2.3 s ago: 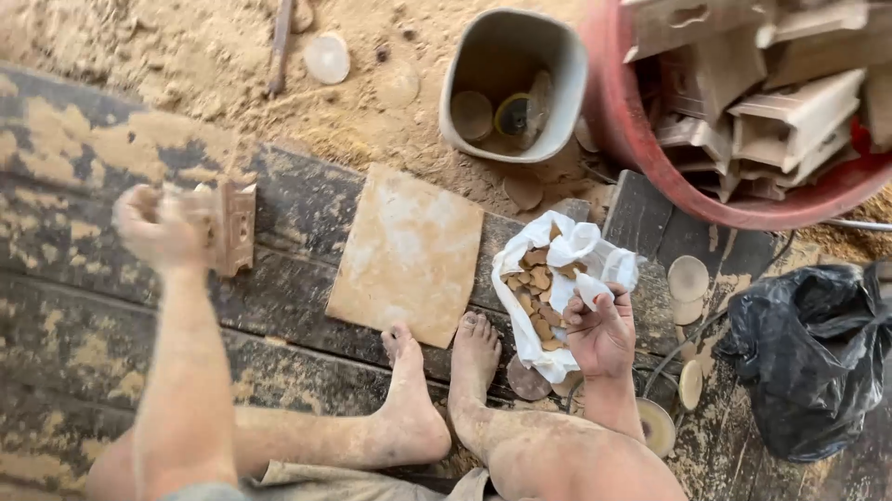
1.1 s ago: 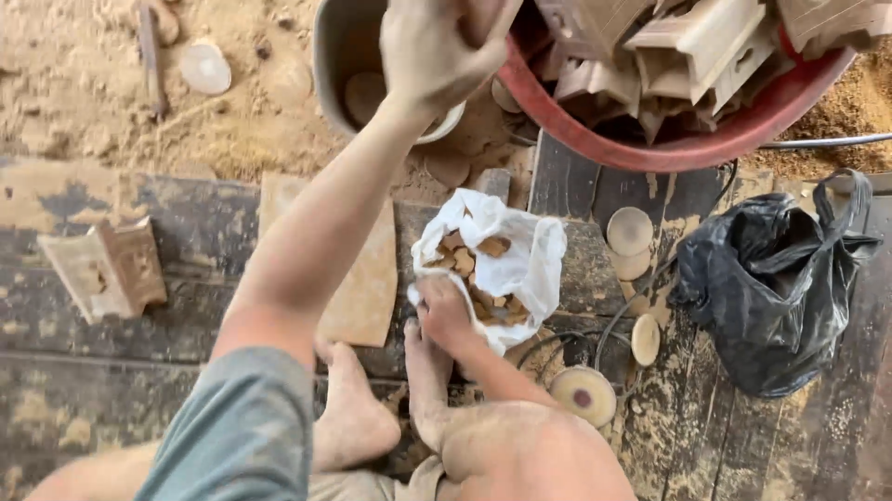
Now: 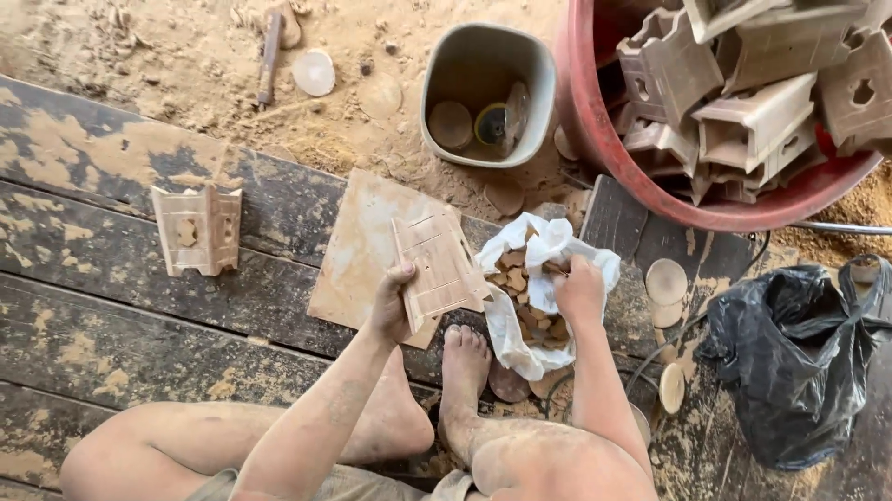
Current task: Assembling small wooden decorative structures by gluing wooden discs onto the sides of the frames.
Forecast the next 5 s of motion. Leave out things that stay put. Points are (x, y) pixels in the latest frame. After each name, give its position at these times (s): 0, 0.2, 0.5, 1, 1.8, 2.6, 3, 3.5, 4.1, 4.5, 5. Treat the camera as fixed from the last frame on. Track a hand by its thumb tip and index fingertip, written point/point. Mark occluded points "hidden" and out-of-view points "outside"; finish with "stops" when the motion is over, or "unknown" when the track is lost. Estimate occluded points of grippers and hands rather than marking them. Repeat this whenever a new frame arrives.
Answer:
hollow carved wooden frame: (439, 267) (441, 265) (448, 272) (442, 287) (429, 234) (446, 263) (451, 264) (455, 268) stops
flat scalloped wooden disc: hidden hidden hidden (501, 270) (493, 287) (498, 283) (494, 303) (478, 297) (460, 285) stops
left hand: (411, 272)/(416, 254) (406, 265)/(420, 250) (408, 264)/(432, 256) (396, 255)/(419, 271) (438, 255)/(376, 204) (447, 285)/(397, 218) (458, 301)/(402, 225) (463, 303)/(407, 227) (455, 303)/(408, 230) (451, 290)/(410, 229) (455, 288)/(412, 228)
right hand: (558, 280)/(565, 270) (560, 275)/(566, 273) (544, 275)/(553, 273) (480, 273)/(494, 272) (498, 261)/(481, 254) (499, 297)/(515, 279) (503, 307)/(499, 317) (495, 300)/(495, 304) (470, 293)/(474, 289) (459, 294)/(468, 284) (459, 294)/(472, 286)

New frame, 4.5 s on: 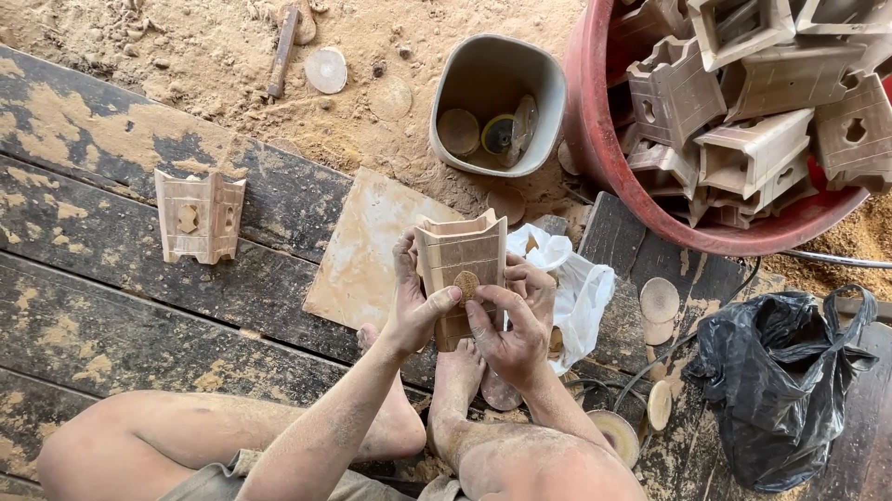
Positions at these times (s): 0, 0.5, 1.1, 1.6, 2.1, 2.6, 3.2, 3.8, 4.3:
small white glue bottle: hidden hidden hidden hidden hidden (503, 298) (532, 305) (520, 294) (521, 295)
flat scalloped wooden disc: (466, 285) (468, 283) (450, 276) (455, 282) (455, 284) (455, 288) (463, 292) (465, 295) (464, 301)
left hand: (457, 293)/(420, 230) (460, 292)/(421, 230) (446, 276)/(412, 224) (453, 285)/(420, 226) (453, 286)/(421, 227) (455, 289)/(423, 226) (459, 295)/(424, 228) (460, 300)/(427, 229) (461, 306)/(430, 230)
right hand: (466, 297)/(477, 288) (466, 297)/(480, 291) (495, 320)/(508, 299) (481, 313)/(488, 284) (465, 315)/(474, 304) (494, 302)/(503, 292) (516, 321)/(541, 291) (514, 309)/(533, 287) (523, 302)/(537, 286)

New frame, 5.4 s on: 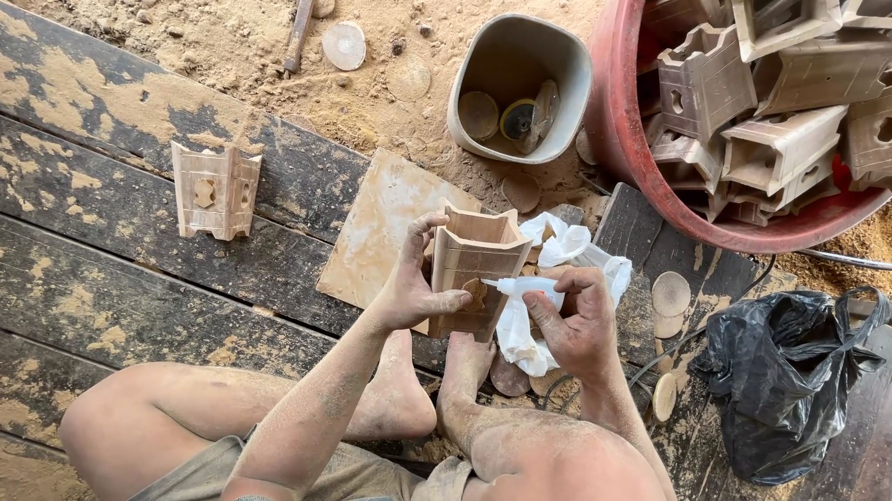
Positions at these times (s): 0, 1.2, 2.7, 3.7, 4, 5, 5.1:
hollow carved wooden frame: (475, 273) (470, 271) (484, 251) (454, 246) (335, 223) (276, 204) (276, 204)
small white glue bottle: (527, 288) (524, 297) (523, 292) (543, 289) (531, 298) (617, 315) (593, 313)
flat scalloped wooden disc: (474, 294) (469, 281) (498, 251) (462, 245) (339, 224) (269, 207) (269, 207)
left hand: (466, 299)/(441, 219) (466, 283)/(432, 214) (494, 254)/(444, 236) (437, 239)/(407, 220) (316, 214)/(294, 189) (630, 116)/(651, 66) (674, 106)/(700, 53)
right hand: (532, 297)/(560, 291) (520, 302)/(556, 300) (514, 295)/(535, 295) (544, 296)/(571, 291) (538, 306)/(566, 293) (595, 325)/(598, 308) (567, 326)/(573, 315)

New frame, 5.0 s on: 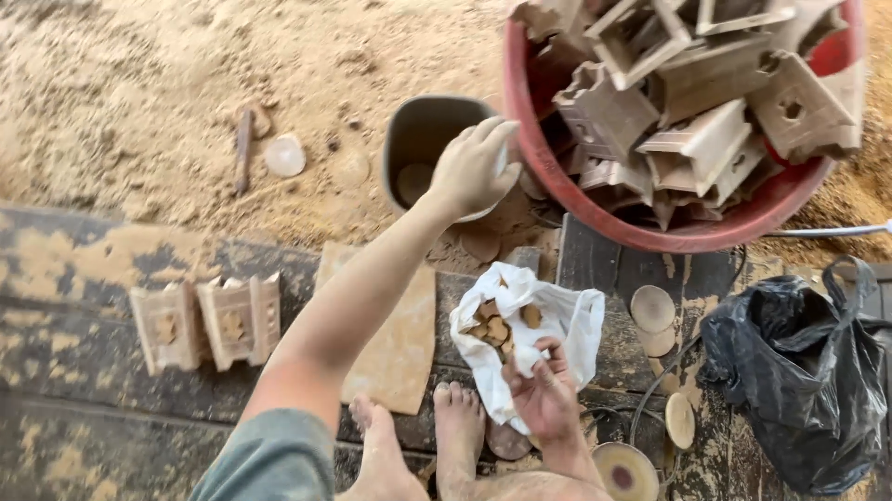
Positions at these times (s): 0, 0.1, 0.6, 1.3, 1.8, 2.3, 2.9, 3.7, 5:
hollow carved wooden frame: (606, 110) (606, 110) (604, 145) (335, 303) (344, 297) (331, 292) (397, 337) (427, 345) (451, 344)
small white glue bottle: (528, 359) (518, 358) (465, 348) (391, 367) (393, 359) (393, 359) hidden hidden hidden
flat scalloped wooden disc: hidden hidden hidden hidden hidden hidden (504, 343) (467, 353) (446, 359)
left hand: (509, 165)/(511, 120) (552, 141)/(558, 93) (579, 142)/(569, 134) (315, 326)/(313, 332) (351, 341)/(323, 284) (317, 298)/(312, 284) (357, 351)/(399, 317) (405, 372)/(417, 342) (444, 361)/(408, 283)
right hand: (536, 363)/(538, 345) (518, 368)/(524, 355) (447, 376)/(445, 354) (394, 370)/(389, 358) (490, 329)/(488, 322) (532, 329)/(536, 320) (499, 341)/(509, 324) (469, 363)/(473, 351) (439, 386)/(456, 347)

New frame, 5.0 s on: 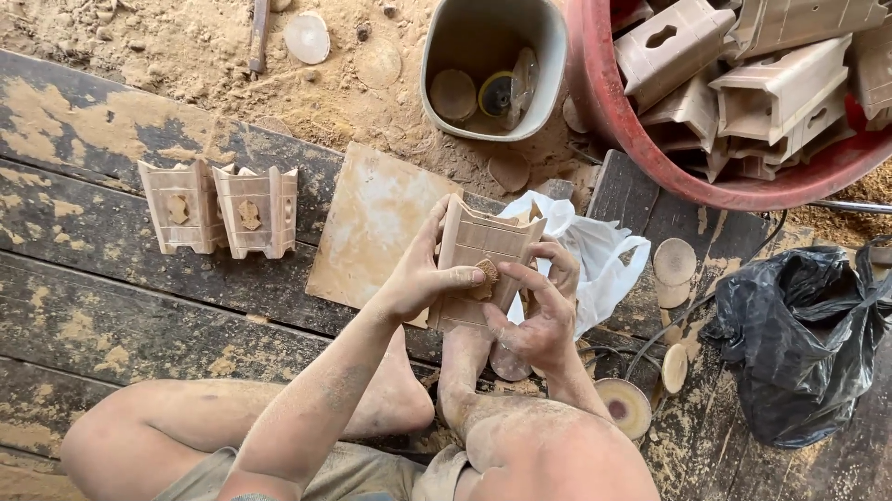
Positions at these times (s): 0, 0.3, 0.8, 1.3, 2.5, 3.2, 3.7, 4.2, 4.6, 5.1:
hollow carved wooden frame: (485, 264) (485, 266) (486, 268) (484, 265) (399, 248) (429, 248) (436, 248) (439, 250) (438, 252) (430, 255)
flat scalloped wooden disc: (484, 277) (483, 279) (486, 282) (485, 279) (403, 253) (439, 276) (445, 279) (445, 282) (444, 284) (435, 268)
left hand: (483, 278)/(450, 194) (484, 277)/(449, 198) (473, 277)/(444, 197) (481, 287)/(441, 198) (400, 251)/(372, 212) (436, 287)/(377, 198) (441, 289)/(380, 199) (443, 292)/(381, 199) (441, 294)/(381, 202) (429, 265)/(402, 211)
right hand: (474, 302)/(499, 265) (476, 299)/(497, 265) (477, 298)/(498, 268) (479, 297)/(497, 268) (435, 286)/(436, 262) (505, 273)/(502, 249) (501, 267)/(500, 253) stops

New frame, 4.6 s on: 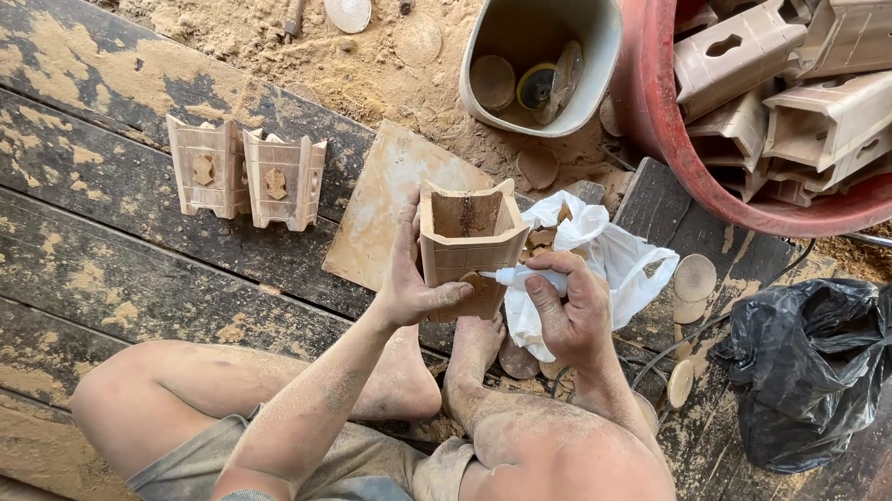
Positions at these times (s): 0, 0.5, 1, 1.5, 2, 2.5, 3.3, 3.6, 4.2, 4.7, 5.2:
hollow carved wooden frame: (470, 249) (462, 251) (468, 252) (464, 249) (474, 225) (474, 216) (478, 217) (476, 217) (195, 210) (121, 168) (117, 170)
small white glue bottle: (528, 278) (532, 281) (529, 282) (539, 280) (546, 281) (521, 263) (517, 260) (518, 261) (581, 259) (637, 278) (575, 275)
flat scalloped wooden disc: (472, 283) (466, 265) (472, 264) (471, 259) (482, 228) (490, 212) (492, 215) (490, 214) (193, 212) (129, 168) (119, 172)
left hand: (470, 293)/(417, 190) (463, 262)/(438, 202) (466, 265)/(446, 216) (465, 261)/(446, 219) (463, 244)/(426, 213) (491, 231)/(434, 211) (498, 236)/(439, 216) (491, 234)/(435, 214) (172, 216)/(169, 184) (95, 167)/(90, 140) (39, 97)/(23, 78)
right hand: (530, 276)/(531, 266) (534, 277)/(538, 265) (523, 279)/(531, 270) (536, 280)/(542, 268) (535, 290)/(558, 271) (504, 265)/(528, 258) (501, 258)/(518, 254) (504, 260)/(526, 255) (595, 270)/(598, 256) (656, 293)/(640, 281) (555, 289)/(570, 269)

